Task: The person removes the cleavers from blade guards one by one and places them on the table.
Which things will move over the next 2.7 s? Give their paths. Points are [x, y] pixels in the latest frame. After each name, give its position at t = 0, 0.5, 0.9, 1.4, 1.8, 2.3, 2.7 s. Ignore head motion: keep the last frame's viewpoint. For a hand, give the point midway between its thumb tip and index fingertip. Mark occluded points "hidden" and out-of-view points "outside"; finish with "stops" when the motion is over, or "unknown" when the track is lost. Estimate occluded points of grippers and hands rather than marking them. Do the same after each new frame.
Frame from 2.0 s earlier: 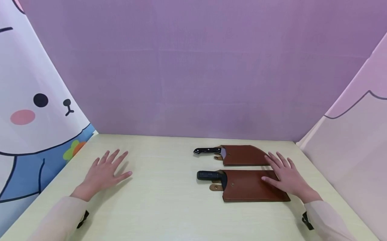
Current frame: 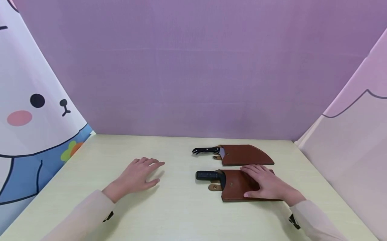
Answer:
left hand: [160, 172] [171, 175] [181, 177] [193, 177] [201, 174] [207, 174] [209, 176]

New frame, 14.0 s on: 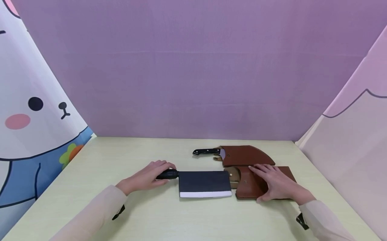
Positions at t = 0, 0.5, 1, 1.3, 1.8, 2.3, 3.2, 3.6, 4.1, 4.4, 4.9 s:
black-bladed cleaver: [192, 183] [186, 182] [179, 183] [175, 184] [170, 185] stops
left hand: [171, 176] [164, 176] [157, 177] [153, 177] [148, 178] [147, 179] [148, 183] [147, 183] [151, 178] [157, 175] [170, 171]
right hand: [252, 184] [250, 184] [248, 185] [247, 185] [246, 186] [246, 186] [245, 186] [245, 187] [246, 186] [246, 181] [244, 174]

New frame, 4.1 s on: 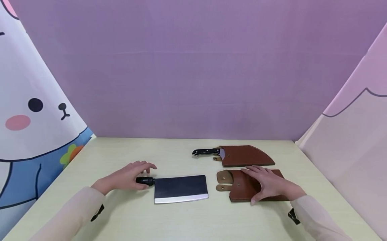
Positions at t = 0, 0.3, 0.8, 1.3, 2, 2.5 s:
left hand: [151, 178] [157, 175] [169, 171] [181, 164] [192, 157] [197, 155]
right hand: [246, 186] [245, 181] [244, 174] [244, 167] [243, 160] [239, 156]

